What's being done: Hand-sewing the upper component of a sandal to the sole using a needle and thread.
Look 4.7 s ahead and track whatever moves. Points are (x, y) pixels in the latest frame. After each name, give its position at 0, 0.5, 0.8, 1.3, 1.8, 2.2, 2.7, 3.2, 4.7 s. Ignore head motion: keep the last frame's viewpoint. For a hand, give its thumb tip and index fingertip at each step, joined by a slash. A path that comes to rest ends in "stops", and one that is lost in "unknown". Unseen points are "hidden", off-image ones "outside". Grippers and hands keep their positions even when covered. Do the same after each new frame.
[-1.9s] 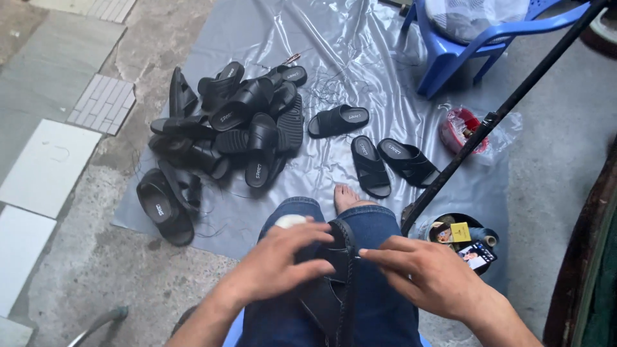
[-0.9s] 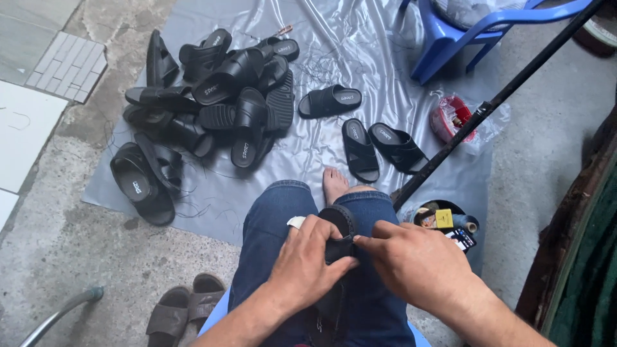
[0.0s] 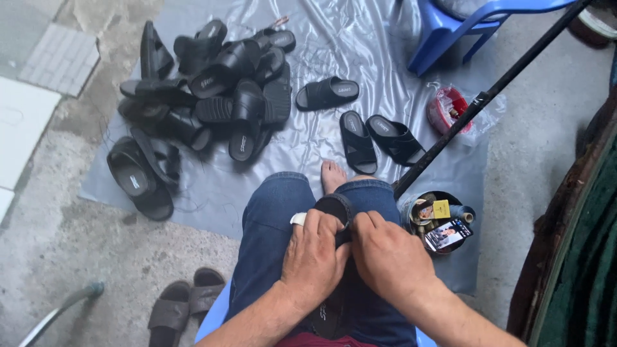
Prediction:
black cross-strap sandal: (337, 265) (333, 259) (338, 264) (341, 266) (347, 266) (347, 268) (347, 265) (337, 260) (329, 253)
sewing awl with brass handle: (362, 232) (363, 235) (363, 231) (362, 231) (397, 231) (397, 243) (393, 241) (387, 234) (384, 209)
left hand: (347, 248)/(338, 230) (308, 233)/(309, 231) (349, 226)/(356, 224) (335, 229)/(346, 222) (341, 235)/(363, 213) (360, 233)/(360, 229) (354, 249)/(354, 241) (325, 232)/(330, 212) (307, 226)/(304, 199)
right hand: (357, 241)/(366, 237) (362, 247)/(364, 231) (365, 247)/(362, 231) (363, 248)/(361, 226) (414, 258)/(395, 218) (378, 244)/(378, 213) (380, 240)/(378, 238) (384, 237)/(377, 219) (365, 211)/(364, 209)

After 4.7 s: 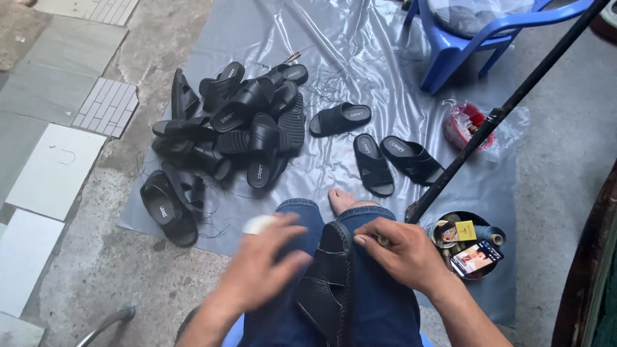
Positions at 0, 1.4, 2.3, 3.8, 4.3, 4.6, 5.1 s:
black cross-strap sandal: (326, 284) (334, 290) (338, 273) (361, 264) (360, 244) (355, 243) (334, 283)
sewing awl with brass handle: (380, 239) (357, 259) (359, 263) hidden hidden hidden (367, 266)
left hand: (304, 258)/(302, 231) (346, 281)/(341, 242) (364, 286)/(347, 248) (371, 290)/(355, 232) (351, 254)/(355, 223) (339, 247)/(347, 232) (308, 275)/(309, 273)
right hand: (361, 241)/(361, 239) (382, 271)/(352, 259) (375, 270)/(357, 261) (399, 287)/(391, 270) unknown

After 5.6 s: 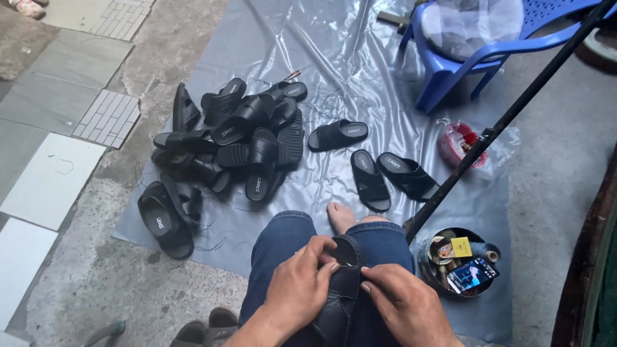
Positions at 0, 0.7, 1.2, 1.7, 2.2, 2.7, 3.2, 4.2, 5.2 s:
black cross-strap sandal: (337, 294) (345, 279) (346, 308) (341, 304) (337, 304) (328, 298) (329, 298) (329, 300) (342, 294)
sewing awl with brass handle: (359, 270) (378, 271) (392, 272) (391, 291) (388, 288) (386, 285) (383, 278) (364, 275) (363, 273)
left hand: (334, 264)/(334, 249) (335, 286)/(362, 258) (366, 293)/(365, 258) (350, 282)/(355, 278) (334, 299)/(339, 294) (307, 282)/(309, 275) (319, 281)/(324, 254) (306, 273)/(309, 252) (360, 294)/(349, 258)
right hand: (365, 286)/(363, 271) (383, 294)/(362, 263) (414, 298)/(390, 259) (371, 289)/(368, 288) (466, 263)/(448, 259) (370, 281)/(369, 273) (363, 271)/(359, 266) (385, 289)/(362, 273) (382, 287)/(364, 276)

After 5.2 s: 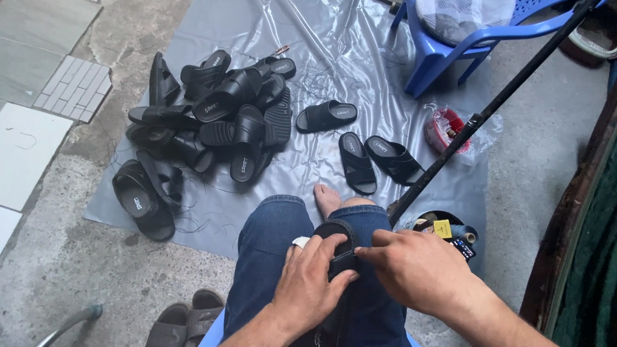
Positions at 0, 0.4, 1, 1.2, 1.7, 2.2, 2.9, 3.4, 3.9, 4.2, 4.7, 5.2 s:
black cross-strap sandal: (335, 275) (333, 282) (335, 280) (328, 287) (333, 291) (330, 289) (348, 282) (340, 254) (334, 276) (333, 281) (330, 278) (327, 276)
sewing awl with brass handle: (358, 254) hidden hidden hidden (355, 256) (355, 254) (385, 255) (365, 250) (529, 251) (415, 269) (388, 259) (386, 260)
left hand: (354, 275)/(343, 239) (353, 274)/(341, 239) (347, 279)/(336, 246) (317, 270)/(319, 255) (345, 258)/(353, 255) (318, 266)/(353, 247) (362, 264)/(366, 253) (354, 272)/(353, 268) (343, 278)/(347, 271) (325, 264)/(334, 239) (269, 222)/(290, 241) (321, 249)/(343, 236)
right hand: (376, 267)/(358, 256) (363, 264)/(368, 266) (360, 263)/(369, 261) (359, 269)/(365, 261) (358, 275)/(353, 253) (355, 272)/(353, 255) (398, 280)/(386, 236) (362, 253)/(368, 255) (542, 209)/(525, 203) (394, 262)/(390, 235) (365, 254)/(363, 250) (361, 253)/(359, 248)

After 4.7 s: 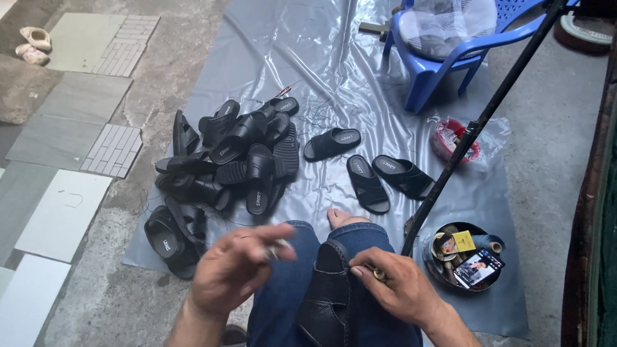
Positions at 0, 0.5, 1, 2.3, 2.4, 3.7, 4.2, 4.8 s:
black cross-strap sandal: (326, 297) (326, 296) (334, 297) (314, 303) (317, 301) (338, 286) (348, 274) (340, 268)
sewing awl with brass handle: (378, 274) (380, 276) (375, 302) (369, 280) (360, 280) (361, 263) (372, 262) (366, 261)
left hand: (253, 246)/(274, 261) (315, 269)/(336, 256) (346, 311)/(327, 246) (316, 304)/(308, 254) (330, 304)/(318, 249) (352, 283)/(348, 237) (367, 282)/(362, 239) (365, 277)/(358, 236)
right hand: (355, 270)/(354, 267) (355, 270)/(354, 266) (352, 300)/(356, 268) (384, 298)/(367, 276) (376, 300)/(357, 277) (382, 276)/(357, 262) (387, 276)/(369, 261) (380, 269)/(364, 257)

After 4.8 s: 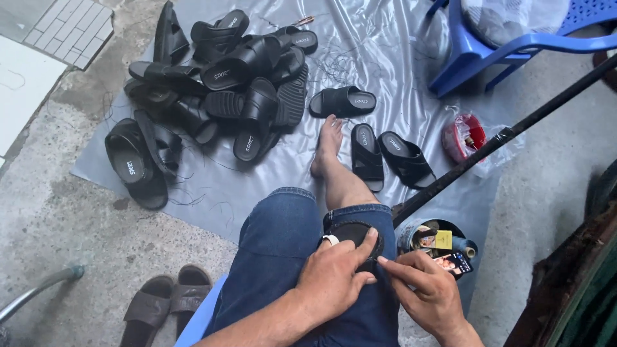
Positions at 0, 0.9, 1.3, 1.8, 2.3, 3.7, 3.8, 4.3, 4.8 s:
black cross-strap sandal: (347, 260) (354, 273) (359, 281) (358, 263) (359, 279) (352, 295) (350, 295) (354, 300) (356, 298)
sewing awl with brass handle: (380, 262) (395, 288) (401, 297) (378, 269) (376, 275) (373, 277) (412, 278) (413, 320) (372, 288)
left hand: (373, 278)/(376, 231) (371, 307)/(376, 298) (382, 293)/(389, 299) (367, 283)/(364, 271) (352, 280)/(355, 266) (339, 283)/(381, 264) (338, 277)/(377, 261) (375, 297)/(383, 289) (361, 308)/(366, 303)
right hand: (391, 274)/(380, 258) (393, 298)/(396, 287) (401, 305)/(404, 294) (385, 280)/(380, 266) (380, 283)/(382, 276) (390, 313)/(378, 274) (415, 316)/(394, 271) (404, 320)/(403, 273) (373, 290)/(373, 276)

